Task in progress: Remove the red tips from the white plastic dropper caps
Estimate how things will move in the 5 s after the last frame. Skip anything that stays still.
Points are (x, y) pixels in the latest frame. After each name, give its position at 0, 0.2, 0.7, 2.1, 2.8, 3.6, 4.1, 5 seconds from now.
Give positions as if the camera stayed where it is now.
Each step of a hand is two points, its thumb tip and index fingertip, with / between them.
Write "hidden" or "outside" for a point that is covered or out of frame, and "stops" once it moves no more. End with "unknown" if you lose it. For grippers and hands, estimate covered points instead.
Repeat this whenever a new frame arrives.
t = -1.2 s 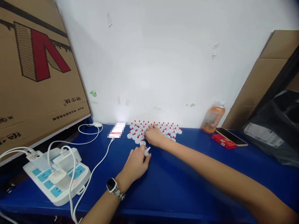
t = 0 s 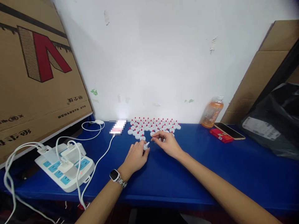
left hand: (148, 149)/(147, 147) (149, 150)/(148, 149) (151, 149)/(149, 150) (151, 138)/(150, 127) (151, 126)/(149, 126) (153, 130)/(153, 125) (153, 135)/(153, 128) (159, 142)/(151, 148)
right hand: (154, 138)/(152, 137) (150, 142)/(151, 142) (149, 142)/(151, 142) (154, 142)/(155, 128) (157, 139)/(157, 128) (153, 132)/(154, 122) (163, 139)/(165, 129) (165, 136)/(166, 139)

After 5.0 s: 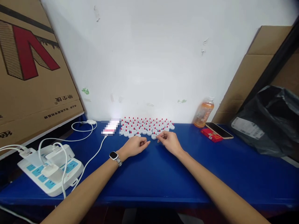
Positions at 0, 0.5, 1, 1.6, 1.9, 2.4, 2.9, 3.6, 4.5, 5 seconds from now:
white plastic dropper cap: (154, 136) (154, 135) (152, 143) (152, 138) (153, 142) (155, 134) (153, 138) stops
white plastic dropper cap: hidden hidden hidden hidden hidden hidden hidden hidden (159, 134) (149, 144)
small red tip: hidden hidden hidden hidden hidden (148, 132) (148, 141) (148, 141) (148, 141) hidden
left hand: (150, 142)/(142, 148) (150, 140)/(143, 147) (151, 139)/(148, 142) (148, 134)/(148, 139) (151, 139)/(149, 144) (149, 137)/(149, 139) (142, 134)/(144, 133) (143, 134)/(141, 136) (146, 137)/(147, 137) (143, 137)/(143, 137)
right hand: (157, 135)/(158, 138) (156, 136)/(157, 134) (153, 141)/(152, 140) (150, 140)/(148, 138) (152, 134)/(152, 147) (152, 135)/(153, 135) (155, 137)/(154, 138) (149, 140)/(148, 135) (157, 134)/(157, 134) (149, 143)/(149, 141)

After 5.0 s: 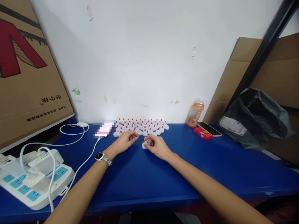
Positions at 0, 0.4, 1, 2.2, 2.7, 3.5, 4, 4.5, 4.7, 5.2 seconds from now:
white plastic dropper cap: hidden (144, 133) (143, 129) (151, 130) (144, 133) (144, 136) stops
white plastic dropper cap: hidden hidden hidden hidden hidden (139, 132) (142, 134) (149, 135) (157, 132) (151, 137)
left hand: (139, 138)/(139, 139) (135, 137)/(136, 138) (139, 133)/(140, 133) (133, 126)/(133, 134) (139, 136)/(140, 138) (136, 134)/(135, 139) (140, 131)/(139, 133) (141, 128)/(140, 136) (136, 127)/(136, 134) (136, 131)/(139, 132)
right hand: (145, 145)/(144, 142) (149, 133)/(147, 134) (146, 126)/(145, 126) (151, 132)/(148, 130) (145, 132)/(144, 133) (139, 129)/(141, 129) (143, 132)/(141, 131) (145, 134)/(142, 133) (152, 131)/(150, 130) (150, 132)/(148, 131)

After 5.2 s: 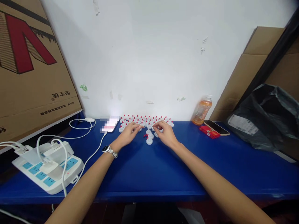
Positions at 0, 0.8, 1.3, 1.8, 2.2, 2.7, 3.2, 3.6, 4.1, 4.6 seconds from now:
white plastic dropper cap: (156, 133) (159, 130) (150, 136) (142, 140) stops
white plastic dropper cap: hidden hidden hidden hidden hidden (138, 128) (146, 124) (151, 128) (149, 126) (155, 125)
left hand: (141, 127)/(144, 128) (147, 130)/(147, 130) (147, 132)/(146, 133) (143, 138)/(144, 138) (144, 137)/(144, 139) (134, 128)/(134, 130) (142, 123)/(142, 125) (147, 127)/(147, 131) (145, 121)/(143, 130) (145, 121)/(143, 131)
right hand: (155, 128)/(153, 127) (156, 133)/(157, 130) (144, 138)/(144, 129) (154, 127)/(153, 128) (150, 123)/(150, 125) (139, 126)/(140, 126) (146, 124)/(145, 123) (149, 129)/(147, 127) (147, 126)/(146, 127) (148, 127)/(146, 128)

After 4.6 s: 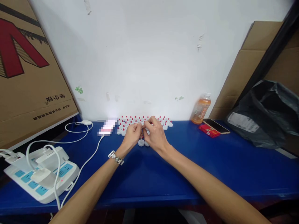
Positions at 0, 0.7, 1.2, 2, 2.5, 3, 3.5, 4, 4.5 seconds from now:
white plastic dropper cap: (152, 127) (159, 125) (147, 131) (136, 138) stops
white plastic dropper cap: hidden hidden hidden hidden hidden (139, 126) (141, 123) (149, 132) (150, 129)
left hand: (142, 122)/(140, 133) (133, 118)/(135, 126) (140, 127)/(143, 129) (135, 133)/(135, 132) (136, 136)/(137, 138) (137, 133)/(135, 136) (135, 128)/(136, 130) (147, 134)/(146, 136) (141, 120)/(140, 130)
right hand: (146, 128)/(143, 130) (156, 127)/(154, 125) (149, 128)/(149, 129) (137, 131)/(139, 134) (142, 131)/(144, 133) (140, 124)/(142, 122) (142, 119)/(140, 119) (147, 135)/(143, 125) (150, 128)/(148, 128)

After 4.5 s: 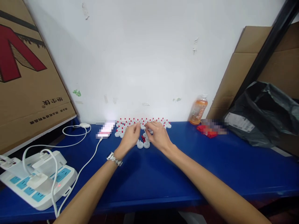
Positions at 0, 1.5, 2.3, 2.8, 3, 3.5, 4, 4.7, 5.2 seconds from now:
white plastic dropper cap: (149, 131) (138, 136) stops
white plastic dropper cap: hidden hidden (134, 129) (138, 127) (146, 133) (154, 127) (143, 126) (140, 133) (140, 134)
left hand: (140, 122)/(138, 132) (133, 129)/(135, 134) (130, 128)/(131, 132) (135, 128)/(136, 127) (143, 133)/(143, 136) (133, 121)/(133, 128) (137, 129)/(139, 132) (134, 129)/(135, 134) (134, 128)/(136, 132)
right hand: (149, 130)/(146, 130) (136, 132)/(138, 135) (134, 129)/(136, 127) (140, 127)/(138, 126) (145, 134)/(143, 131) (152, 128)/(150, 126) (143, 125)/(142, 125) (140, 131)/(138, 130) (148, 124)/(146, 125)

